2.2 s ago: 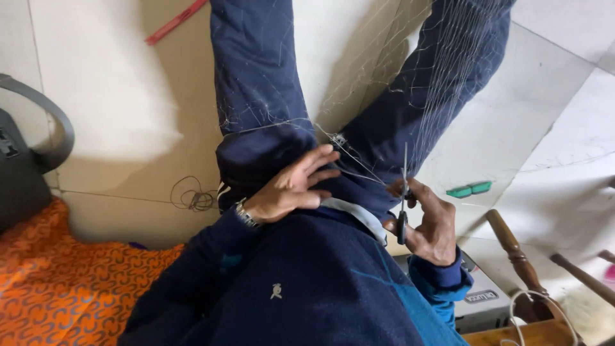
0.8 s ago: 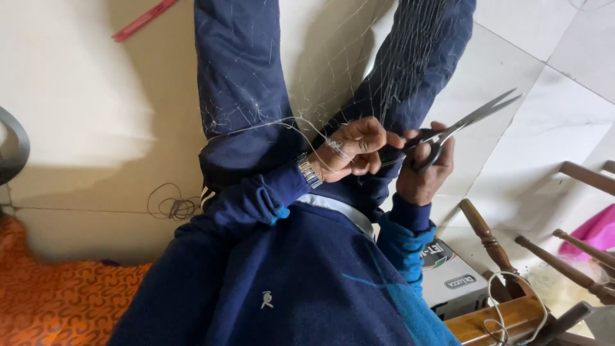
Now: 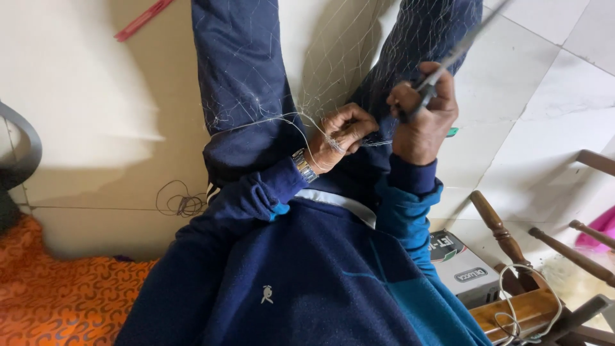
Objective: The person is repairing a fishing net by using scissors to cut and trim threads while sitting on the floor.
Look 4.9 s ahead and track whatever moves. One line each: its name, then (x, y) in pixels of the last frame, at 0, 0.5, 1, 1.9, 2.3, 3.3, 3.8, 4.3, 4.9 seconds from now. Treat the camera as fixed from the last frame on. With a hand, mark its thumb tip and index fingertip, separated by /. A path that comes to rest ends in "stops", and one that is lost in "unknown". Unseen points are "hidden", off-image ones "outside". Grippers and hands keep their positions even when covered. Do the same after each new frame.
black-handled scissors: (437, 77) (464, 80) (453, 80) (454, 73) (451, 73) (415, 141) (410, 128) (477, 133) (419, 129)
fishing net with green floats: (341, 77) (349, 78) (359, 70) (363, 57) (358, 57) (377, 62) stops
left hand: (371, 129)/(368, 131) (367, 110)/(365, 117) (365, 102)/(359, 109) (376, 84)/(373, 85) (365, 82)/(368, 89) (383, 95)/(397, 94) (379, 97)/(387, 97) (384, 96)/(395, 87) (390, 104)/(388, 95)
right hand: (399, 92)/(424, 67) (426, 116)/(438, 100) (410, 113)/(430, 87) (411, 107)/(430, 81) (407, 106)/(429, 80) (386, 172)/(411, 146) (384, 161)/(408, 134) (436, 162)/(452, 132) (399, 170)/(412, 130)

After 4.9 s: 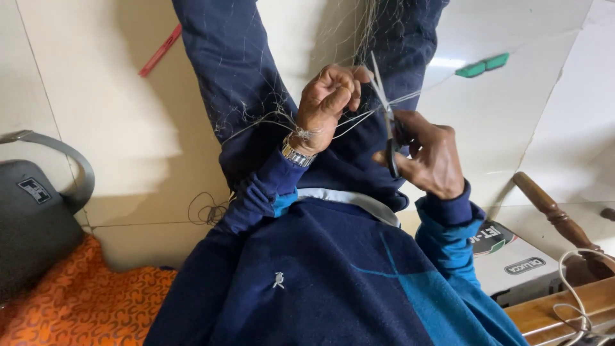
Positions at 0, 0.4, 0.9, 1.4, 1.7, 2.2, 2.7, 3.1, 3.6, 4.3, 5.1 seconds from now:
black-handled scissors: (389, 117) (385, 111) (386, 106) (388, 108) (396, 109) (397, 104) (392, 103) (433, 113) (412, 66) (399, 89) (400, 90)
fishing net with green floats: (332, 60) (330, 60) (325, 61) (325, 60) (323, 60) (324, 60) (320, 61) stops
left hand: (349, 96)/(351, 88) (342, 97)/(348, 89) (337, 96)/(341, 90) (338, 97)/(339, 89) (336, 97)/(339, 89) (339, 96)/(343, 94) (334, 92)/(342, 91) (336, 95)/(341, 92) (331, 100)/(340, 94) (332, 101)/(342, 95) (331, 99)/(341, 88)
right hand: (372, 159)/(386, 119) (366, 151)/(385, 112) (372, 145)/(384, 108) (376, 141)/(386, 108) (377, 150)/(397, 108) (391, 145)/(402, 100) (388, 132)/(396, 98) (414, 166)/(432, 115) (413, 93)/(415, 58) (403, 111)/(401, 79) (402, 116)/(404, 85)

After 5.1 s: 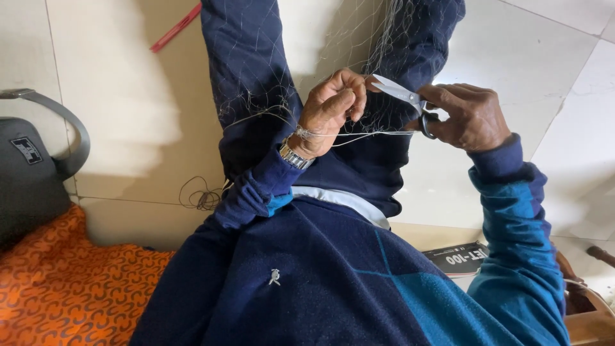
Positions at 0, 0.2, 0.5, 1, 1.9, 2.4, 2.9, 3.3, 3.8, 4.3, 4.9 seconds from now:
black-handled scissors: (414, 100) (432, 97) (432, 63) (421, 55) (430, 70) (418, 70) (411, 64) (411, 65) (413, 81) (429, 94) (408, 121)
fishing net with green floats: (344, 61) (346, 61) (352, 61) (342, 69) (338, 75) (335, 74) (338, 70) (338, 70) (333, 73) stops
left hand: (352, 97)/(361, 89) (355, 98)/(363, 94) (367, 101)/(373, 92) (364, 94)/(372, 92) (368, 109)/(376, 101) (358, 114)/(356, 105) (367, 96)/(337, 102) (367, 97)/(335, 108) (364, 104)/(332, 112) stops
right hand: (413, 125)/(419, 95) (419, 122)/(429, 88) (401, 93)/(416, 61) (402, 83)/(407, 50) (433, 89)/(434, 53) (419, 85)/(417, 56) (394, 92)/(398, 60) (392, 94)/(400, 59) (393, 122)/(395, 87) (434, 144)/(415, 105) (426, 155)/(400, 124)

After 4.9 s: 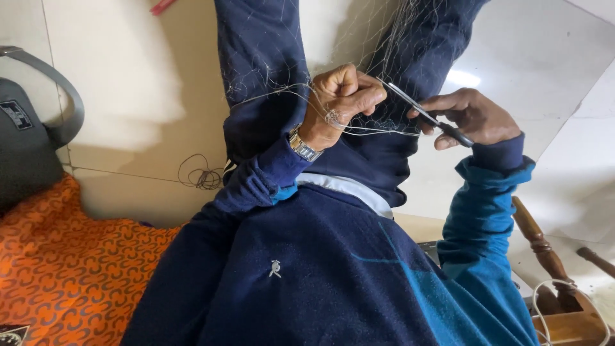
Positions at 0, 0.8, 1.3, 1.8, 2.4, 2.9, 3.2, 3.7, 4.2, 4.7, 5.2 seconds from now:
black-handled scissors: (425, 114) (410, 105) (442, 111) (412, 58) (424, 52) (443, 59) (510, 48) (490, 49) (459, 52) (463, 74) (440, 71)
fishing net with green floats: (353, 56) (351, 56) (352, 55) (353, 58) (351, 60) (353, 61) (360, 53) (375, 46) (371, 41) (358, 50) (350, 49)
left hand: (380, 98)/(345, 102) (378, 103)/(345, 98) (380, 104)/(348, 99) (385, 112)/(358, 103) (380, 128)/(377, 108) (387, 127)/(405, 110) (380, 105)/(394, 103) (348, 96)/(350, 86) (378, 100)/(392, 74) (380, 123)/(388, 126) (383, 127)/(385, 134)
right hand: (440, 152)/(415, 118) (431, 146)/(410, 103) (448, 151)/(431, 110) (384, 92)/(400, 53) (394, 91)/(409, 58) (409, 97)/(423, 63) (465, 82)/(488, 48) (444, 88)/(465, 56) (409, 89)/(433, 58) (413, 102)/(442, 78) (393, 97)/(417, 77)

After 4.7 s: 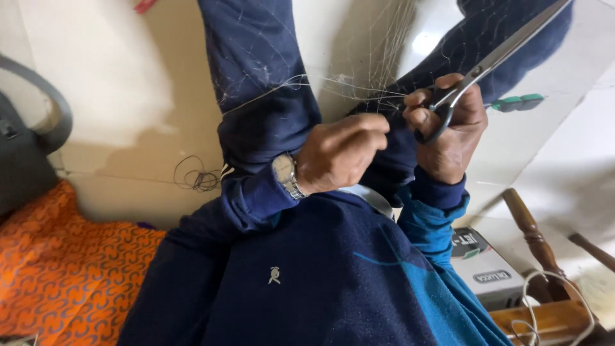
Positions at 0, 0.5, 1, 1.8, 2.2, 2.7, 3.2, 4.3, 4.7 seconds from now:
black-handled scissors: (466, 82) (441, 79) (460, 87) (465, 80) (446, 75) (453, 83) (450, 110) (451, 81) (457, 88)
fishing net with green floats: (356, 58) (347, 57) (359, 61) (371, 61) (369, 61) (364, 63) (367, 67) (358, 71) (361, 73)
left hand: (378, 139)/(387, 141) (381, 143)/(384, 148) (374, 136)/(381, 149) (375, 109)/(385, 100) (373, 134)/(377, 135) (389, 148)/(391, 145) (380, 127)/(393, 126) (383, 153)/(391, 153) (387, 125)/(391, 120)
right hand: (412, 111)/(443, 86) (393, 104)/(417, 84) (406, 115)/(435, 93) (409, 107)/(440, 81) (398, 113)/(424, 83) (408, 118)/(428, 91) (389, 127)/(424, 108) (402, 114)/(427, 87) (398, 119)/(429, 93)

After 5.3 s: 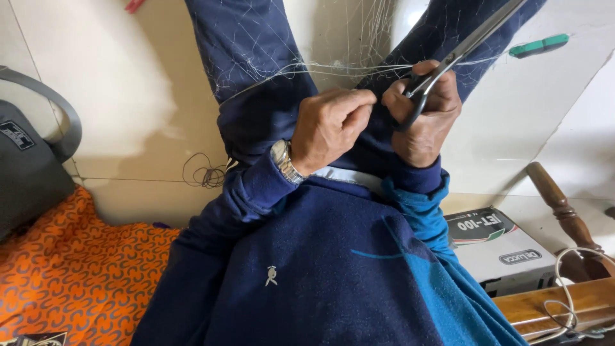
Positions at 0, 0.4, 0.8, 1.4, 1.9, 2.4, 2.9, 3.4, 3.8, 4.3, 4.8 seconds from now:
black-handled scissors: (445, 65) (443, 82) (405, 135) (386, 143) (380, 148) (377, 132) (382, 127) (440, 76) (440, 64) (452, 61) (443, 60)
fishing net with green floats: (354, 53) (358, 51) (365, 48) (368, 43) (362, 46) (356, 46) (353, 48) (355, 48) stops
left hand: (364, 106)/(371, 99) (360, 101)/(373, 93) (365, 103)/(383, 93) (360, 103)/(373, 94) (356, 109)/(371, 101) (359, 112)/(372, 104) (357, 110)/(372, 101) (374, 121)/(385, 110) (375, 124)/(392, 114) (367, 112)/(389, 101) (390, 117)/(397, 117)
right hand: (388, 97)/(418, 72) (392, 109)/(415, 88) (387, 175)/(395, 132) (366, 176)/(379, 134) (363, 177)/(376, 142) (353, 158)/(374, 125) (359, 144)/(377, 125) (398, 112)/(414, 87) (396, 109)/(416, 77) (423, 108)/(423, 84) (413, 109)/(420, 68)

